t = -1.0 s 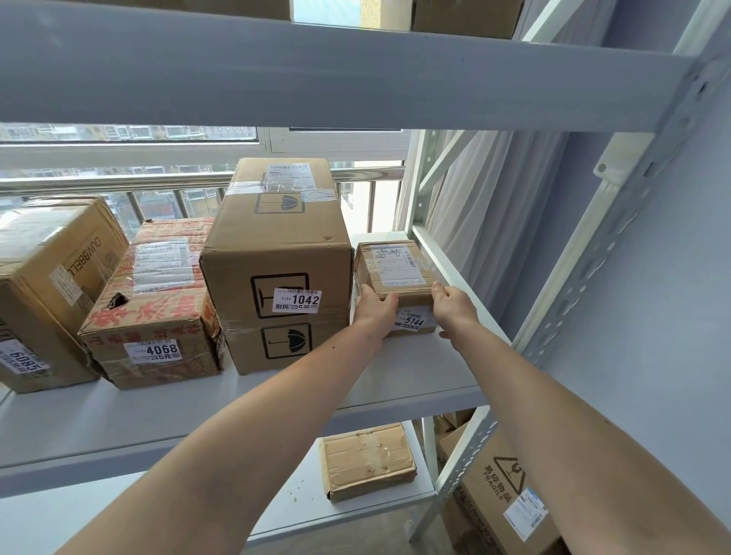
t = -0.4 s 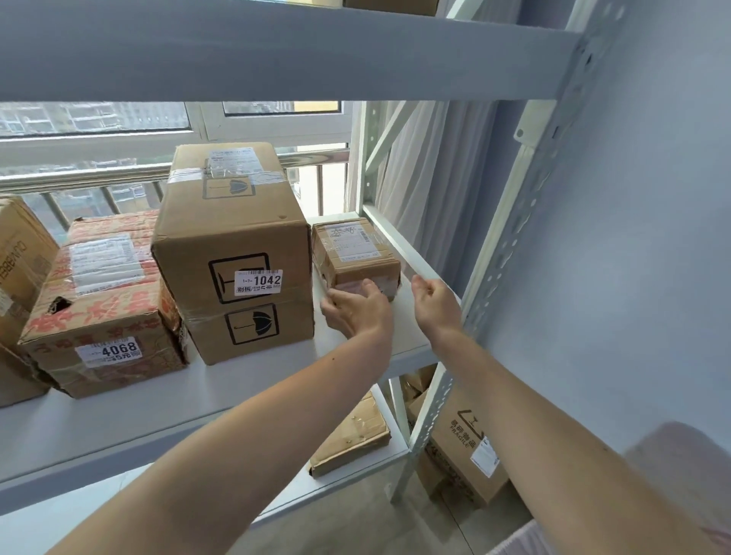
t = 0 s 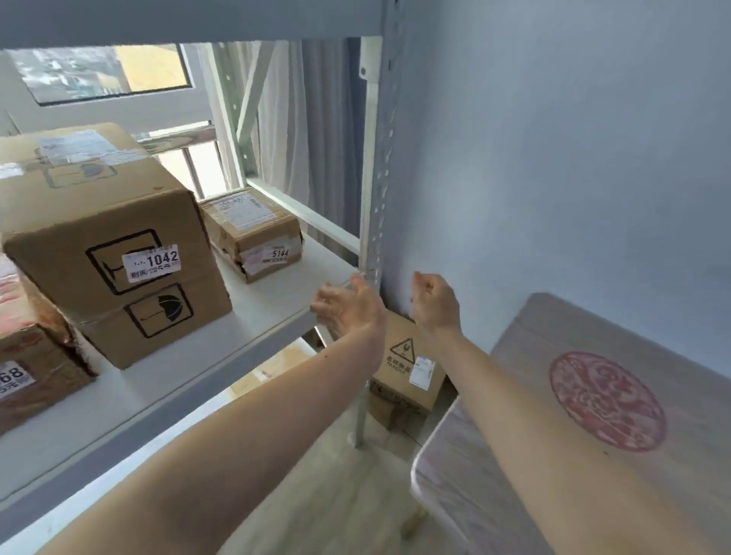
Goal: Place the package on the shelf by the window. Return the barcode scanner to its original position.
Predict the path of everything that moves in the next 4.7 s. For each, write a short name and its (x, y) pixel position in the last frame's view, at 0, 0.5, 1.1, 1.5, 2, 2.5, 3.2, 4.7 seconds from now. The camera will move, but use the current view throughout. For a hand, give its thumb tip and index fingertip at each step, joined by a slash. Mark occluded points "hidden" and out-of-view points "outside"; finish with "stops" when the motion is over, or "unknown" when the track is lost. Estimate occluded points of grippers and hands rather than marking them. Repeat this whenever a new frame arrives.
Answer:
left hand: (353, 274)/(329, 287) (605, 396)/(569, 386) outside outside outside outside unknown
right hand: (415, 272)/(411, 285) (702, 446)/(677, 449) outside outside outside outside unknown

